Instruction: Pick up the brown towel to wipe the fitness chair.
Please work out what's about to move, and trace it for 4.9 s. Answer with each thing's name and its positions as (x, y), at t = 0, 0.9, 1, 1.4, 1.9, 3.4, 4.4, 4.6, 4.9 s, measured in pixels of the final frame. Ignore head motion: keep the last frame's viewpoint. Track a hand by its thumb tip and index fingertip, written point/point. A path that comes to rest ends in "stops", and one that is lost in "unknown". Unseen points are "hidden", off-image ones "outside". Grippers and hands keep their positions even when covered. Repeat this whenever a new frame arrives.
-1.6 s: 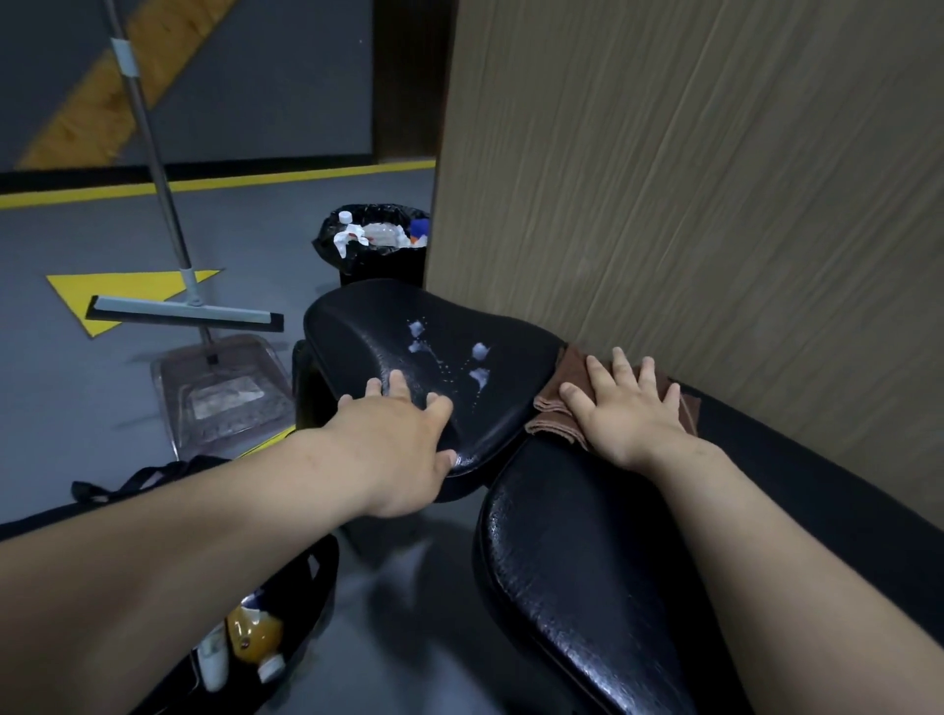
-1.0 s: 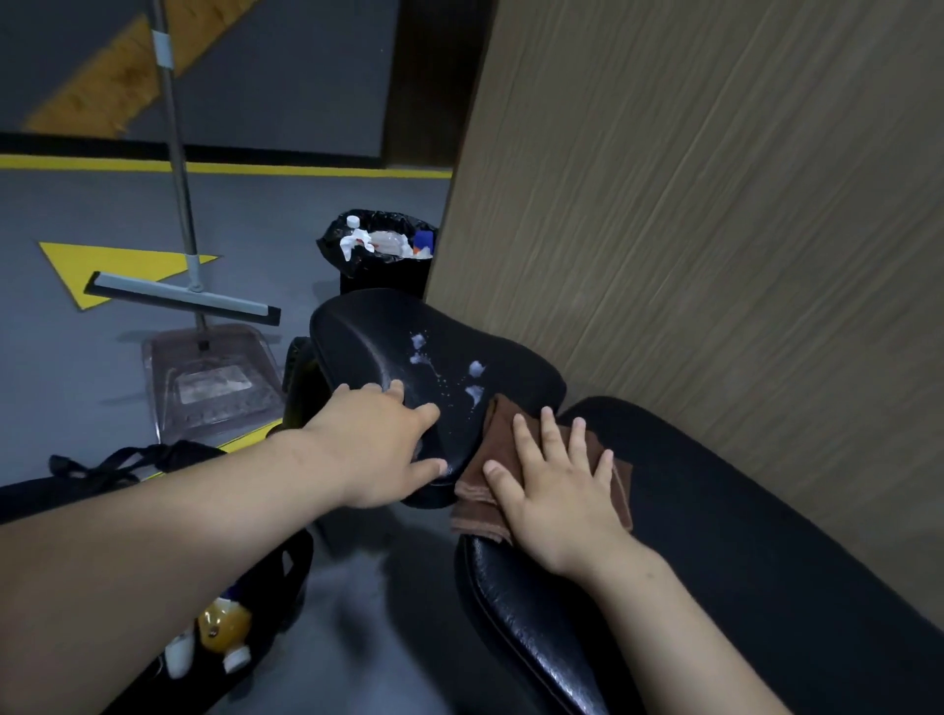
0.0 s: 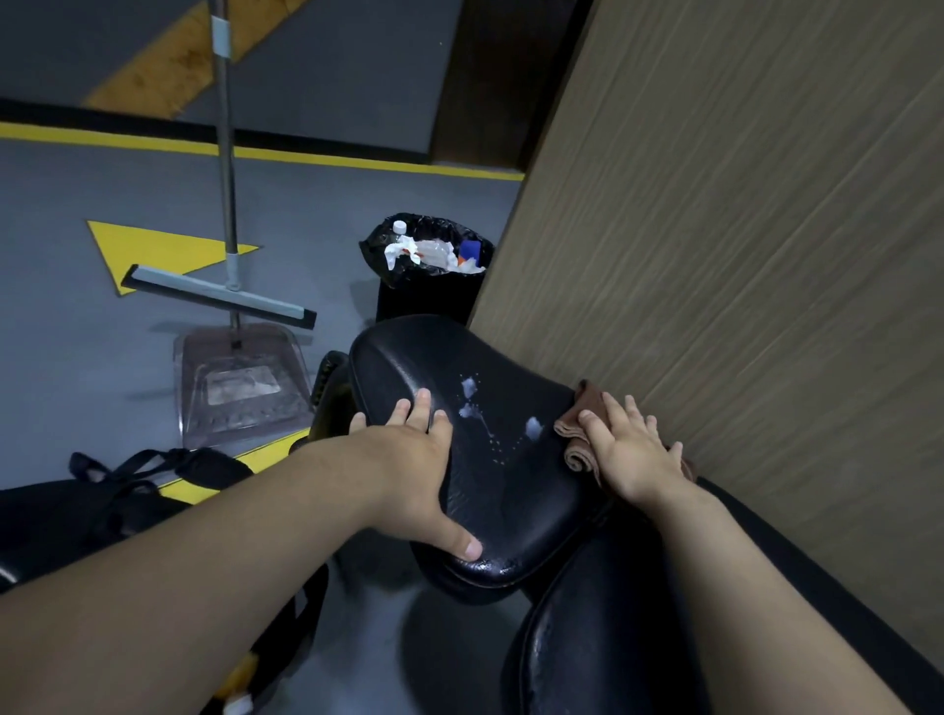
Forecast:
brown towel: (593, 427) (533, 478) (532, 474) (515, 424) (496, 376) (422, 328) (409, 320) (420, 324) (477, 339)
left hand: (475, 551)/(443, 405) (469, 555)/(432, 386) (464, 553)/(423, 375) (458, 519)/(406, 353) (455, 515)/(409, 360) (409, 443)/(388, 326) (456, 457)/(416, 352) stops
right hand: (582, 413)/(604, 392) (482, 463)/(546, 424) (480, 462)/(542, 419) (479, 425)/(522, 377) (481, 378)/(513, 344) (413, 321)/(445, 298) (401, 320)/(405, 294) (413, 324)/(411, 301) (474, 347)/(469, 318)

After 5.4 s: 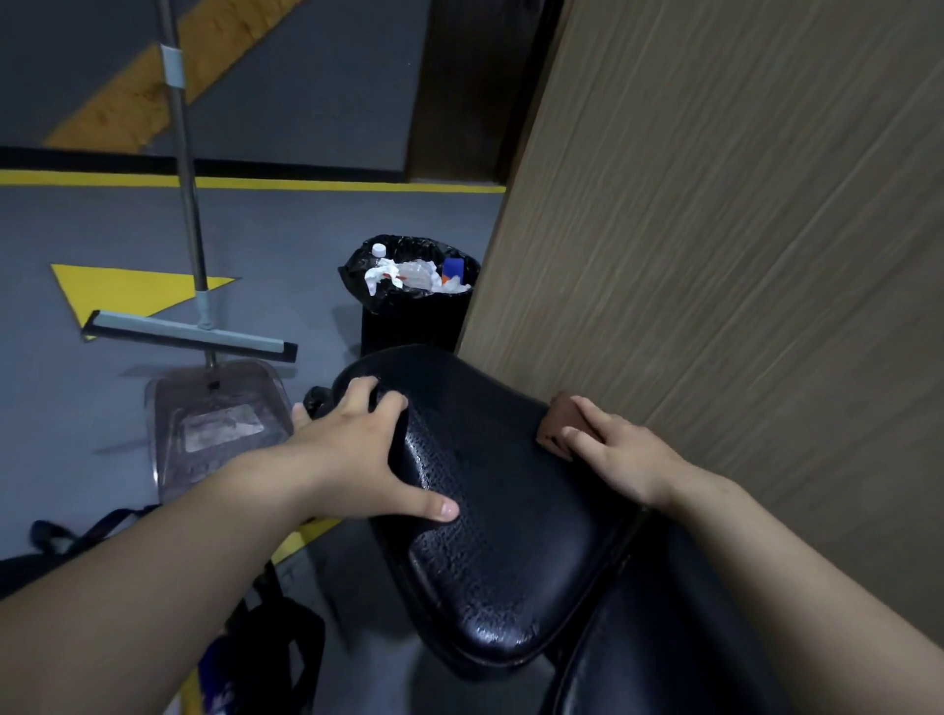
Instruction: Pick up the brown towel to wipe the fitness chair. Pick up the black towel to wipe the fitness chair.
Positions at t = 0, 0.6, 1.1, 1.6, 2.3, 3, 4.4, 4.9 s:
brown towel: (565, 425) (557, 534) (462, 550) (402, 441) (364, 364) (544, 510) (624, 520) (888, 693)
left hand: (460, 508)/(404, 399) (441, 477)/(400, 393) (346, 433)/(374, 386) (302, 415)/(322, 372) (339, 399)/(324, 366) (438, 495)/(440, 406) (554, 474)/(534, 436) outside
right hand: (565, 429)/(575, 395) (516, 551)/(536, 469) (378, 535)/(453, 458) (334, 433)/(411, 375) (351, 372)/(385, 326) (521, 555)/(517, 456) (617, 538)/(653, 459) outside

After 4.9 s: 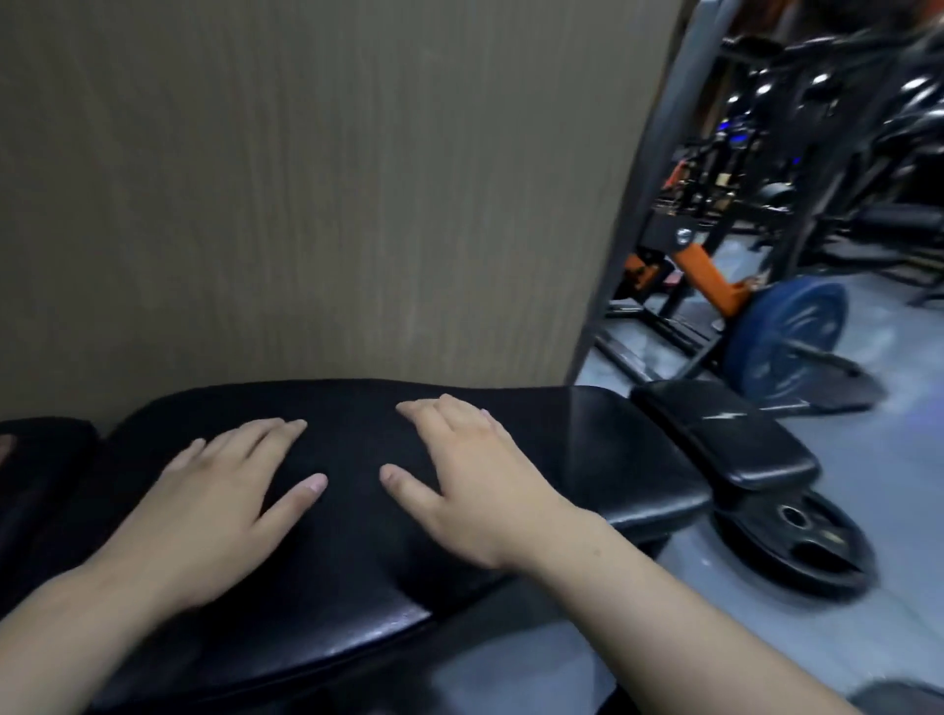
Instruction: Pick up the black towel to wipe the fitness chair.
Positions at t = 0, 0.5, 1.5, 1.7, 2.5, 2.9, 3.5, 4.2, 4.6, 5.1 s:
black towel with yellow lining: hidden hidden outside outside outside outside outside outside outside (916, 637)
left hand: (314, 474)/(302, 419) (783, 529)/(713, 445) outside outside outside outside outside outside outside (891, 607)/(926, 556)
right hand: (384, 463)/(401, 395) outside/(902, 458) unknown

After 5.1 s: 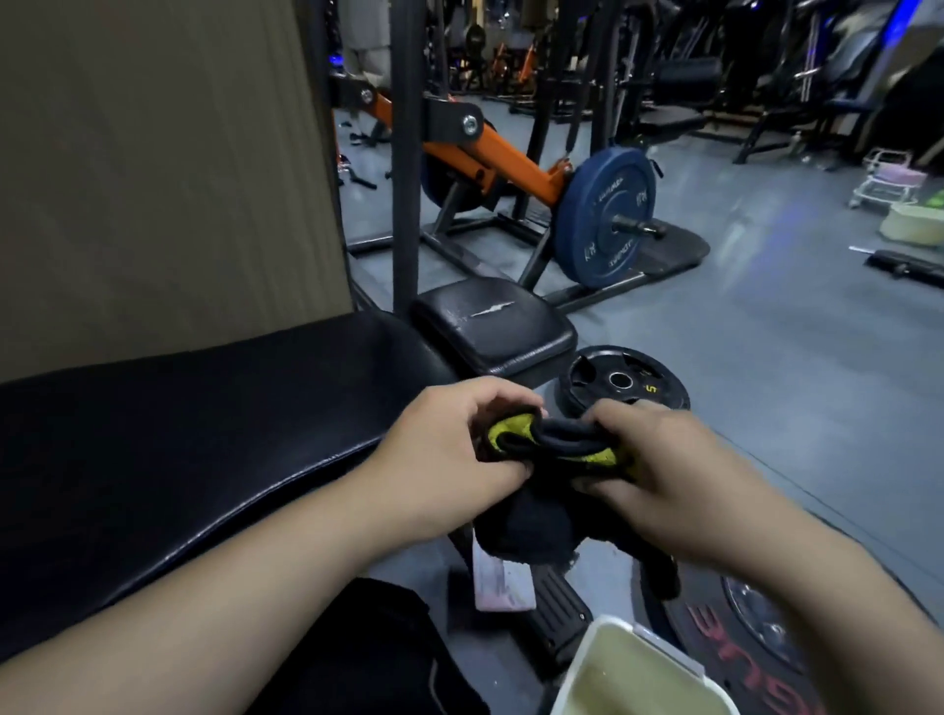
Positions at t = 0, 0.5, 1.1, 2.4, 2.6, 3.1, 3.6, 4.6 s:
black towel with yellow lining: (561, 486) (429, 357) (421, 363) (495, 347) (484, 334) (442, 291) (494, 340) (535, 323)
left hand: (520, 470)/(546, 412) (398, 346)/(371, 298) (342, 368)/(323, 329) (438, 365)/(414, 330) stops
right hand: (575, 485)/(585, 452) (416, 326)/(418, 303) (360, 364)/(371, 326) (467, 345)/(458, 312) (443, 335)/(433, 307) (409, 294)/(401, 280) (465, 345)/(456, 317) (533, 321)/(532, 301)

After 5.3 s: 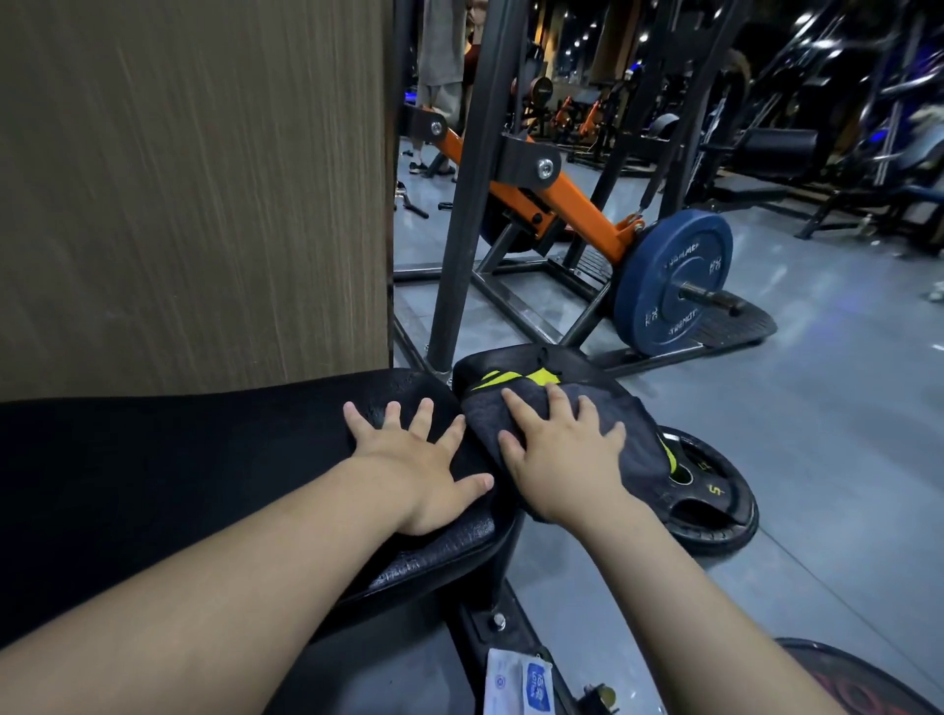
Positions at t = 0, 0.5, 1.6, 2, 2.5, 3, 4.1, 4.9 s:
black towel with yellow lining: (568, 439) (495, 360) (630, 407) (629, 447) (572, 449) (522, 377) (412, 402) (369, 393)
left hand: (490, 472)/(462, 408) (489, 472)/(462, 410) (489, 471)/(464, 412) (492, 472)/(465, 413) (492, 471)/(463, 412) (490, 472)/(461, 407) (278, 450)/(262, 417) (263, 508)/(248, 429)
right hand: (504, 424)/(510, 381) (447, 362)/(441, 344) (629, 388)/(620, 367) (615, 455)/(618, 411) (514, 456)/(512, 411) (467, 381)/(463, 348) (377, 400)/(378, 359) (324, 399)/(354, 363)

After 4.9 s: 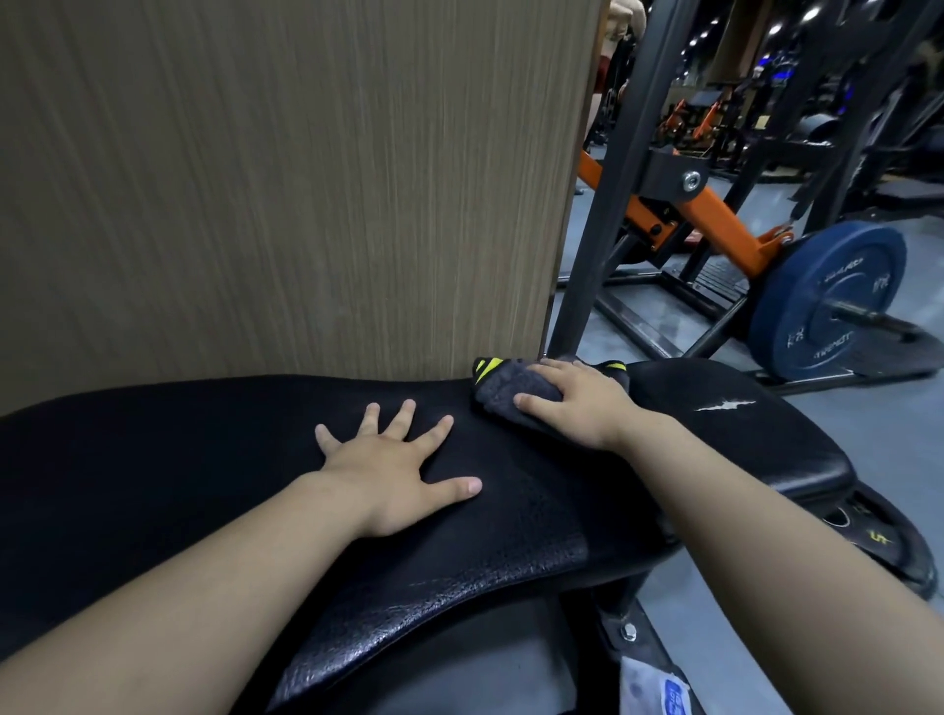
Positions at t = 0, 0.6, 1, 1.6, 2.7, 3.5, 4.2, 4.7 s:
black towel with yellow lining: (546, 392) (576, 516) (514, 425) (484, 421) (419, 408) (356, 560) (363, 437) (341, 420)
left hand: (479, 480)/(451, 413) (476, 478)/(448, 412) (416, 448)/(406, 410) (326, 534)/(312, 453) (321, 524)/(303, 454) (226, 586)/(208, 507) stops
right hand: (514, 394)/(526, 364) (558, 562)/(533, 471) (475, 437)/(476, 393) (445, 433)/(452, 389) (374, 395)/(394, 374) (304, 624)/(317, 516) (325, 455)/(322, 406) (297, 425)/(301, 387)

